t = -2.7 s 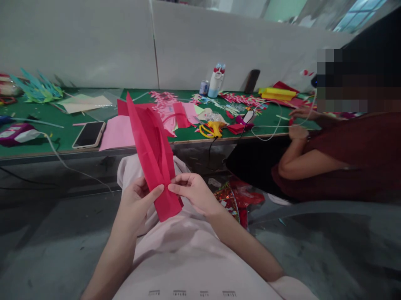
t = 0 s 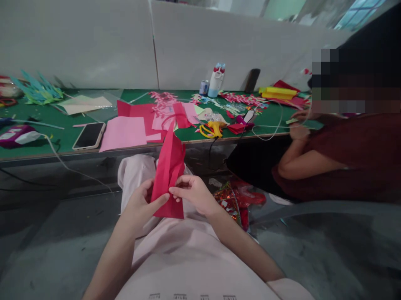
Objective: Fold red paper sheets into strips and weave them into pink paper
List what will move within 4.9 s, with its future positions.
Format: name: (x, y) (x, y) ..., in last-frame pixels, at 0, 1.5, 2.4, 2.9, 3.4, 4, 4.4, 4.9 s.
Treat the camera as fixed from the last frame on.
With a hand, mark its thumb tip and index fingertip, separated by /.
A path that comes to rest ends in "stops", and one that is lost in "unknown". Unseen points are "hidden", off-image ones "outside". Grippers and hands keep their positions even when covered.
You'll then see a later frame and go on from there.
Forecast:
red paper sheet: (169, 175) (151, 176) (119, 146) (124, 143) (122, 139) (142, 149) (149, 150) (160, 159)
narrow red paper strip: hidden (179, 165) (165, 92) (166, 97) stops
left hand: (169, 192)/(165, 180) (150, 188)/(147, 180) (113, 153)/(107, 152) (118, 151)/(112, 150) (119, 148)/(115, 149) (137, 155)/(134, 155) (148, 164)/(146, 162) (138, 169)/(136, 164)
right hand: (168, 191)/(173, 190) (181, 166)/(181, 170) (161, 75)/(160, 77) (171, 121)/(172, 124) (172, 131)/(175, 137) (162, 131)/(162, 137) (143, 127)/(148, 137) (155, 151)/(153, 154)

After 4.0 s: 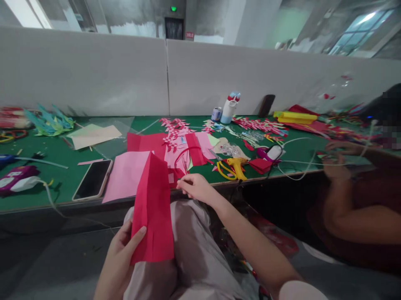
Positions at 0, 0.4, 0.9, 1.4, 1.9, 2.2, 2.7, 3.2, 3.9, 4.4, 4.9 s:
red paper sheet: (154, 210) (165, 223) (182, 249) (185, 295) (185, 284) (180, 283) (182, 288) outside outside outside outside
left hand: (149, 226)/(143, 216) (163, 249)/(159, 234) (150, 267)/(146, 247) (132, 288)/(131, 271) (140, 273)/(140, 261) (139, 269)/(138, 260) (143, 271)/(143, 272) (149, 299)/(155, 287) outside/(141, 282) outside outside
right hand: (178, 182)/(178, 189) (159, 198)/(164, 202) (175, 238)/(172, 237) (204, 273)/(199, 269) (207, 251)/(203, 248) (202, 243)/(198, 245) (178, 261)/(172, 253) outside/(154, 274) outside outside outside

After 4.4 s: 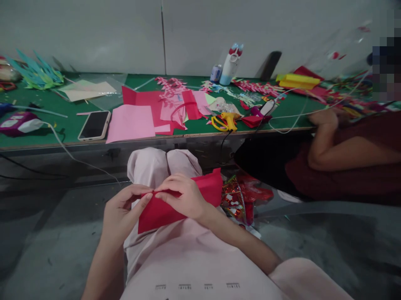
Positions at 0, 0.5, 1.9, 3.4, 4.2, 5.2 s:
red paper sheet: (177, 208) (174, 206) (170, 204) (161, 209) (166, 203) (166, 204)
left hand: (150, 196)/(150, 194) (143, 196)/(142, 195) (131, 195)/(130, 195) unknown
right hand: (155, 194)/(154, 193) (164, 189)/(163, 192) (164, 197)/(164, 183) (176, 195)/(174, 187) (179, 193)/(176, 187) (173, 203)/(170, 195)

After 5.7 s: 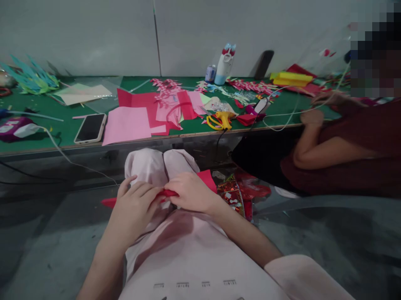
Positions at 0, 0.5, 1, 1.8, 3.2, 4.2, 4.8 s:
red paper sheet: (163, 195) (163, 197) (163, 202) (154, 205) (173, 197) (177, 194) (182, 195)
left hand: (159, 195)/(163, 192) (156, 194)/(160, 194) (159, 195)/(163, 198) (151, 196)/(153, 200) (135, 191)/(135, 188) (142, 182)/(142, 178) (155, 179)/(158, 181)
right hand: (168, 196)/(167, 194) (171, 194)/(170, 190) (167, 193)/(166, 195) (192, 185)/(190, 188) (208, 174)/(206, 174) (190, 164)/(184, 160) (156, 174)/(154, 173)

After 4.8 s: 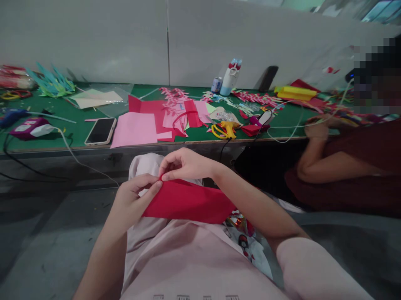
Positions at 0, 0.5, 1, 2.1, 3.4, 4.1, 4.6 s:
red paper sheet: (187, 202) (190, 198) (189, 200) (186, 204) (181, 205) (179, 204) (175, 206)
left hand: (161, 184)/(163, 186) (160, 182)/(162, 189) (159, 186)/(159, 188) (162, 191)/(159, 191) (162, 192)/(160, 191) (156, 191)/(155, 189) (155, 190)/(154, 189)
right hand: (163, 179)/(161, 179) (162, 182)/(161, 179) (162, 183)/(161, 180) (163, 188)/(161, 185) (167, 188)/(165, 186) (170, 187)/(167, 185) (171, 187)/(169, 184)

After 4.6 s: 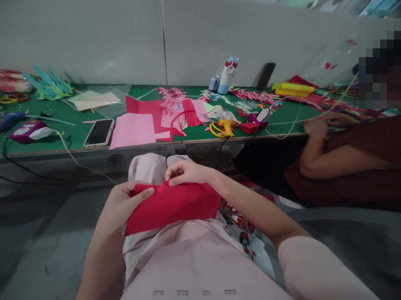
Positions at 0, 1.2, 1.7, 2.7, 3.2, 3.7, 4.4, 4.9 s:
red paper sheet: (174, 205) (162, 179) (164, 187) (165, 189) (164, 187) (164, 185) (170, 183) (176, 181)
left hand: (154, 190)/(153, 188) (139, 167)/(146, 164) (146, 174)/(144, 177) (148, 175)/(146, 179) (147, 174)/(145, 177) (151, 175)/(148, 178) (158, 170)/(155, 171) (165, 170)/(161, 174)
right hand: (170, 186)/(167, 183) (148, 166)/(151, 164) (149, 171)/(151, 170) (151, 172)/(153, 170) (151, 174)/(154, 170) (155, 171)/(157, 168) (164, 172)/(165, 169) (170, 171)/(170, 170)

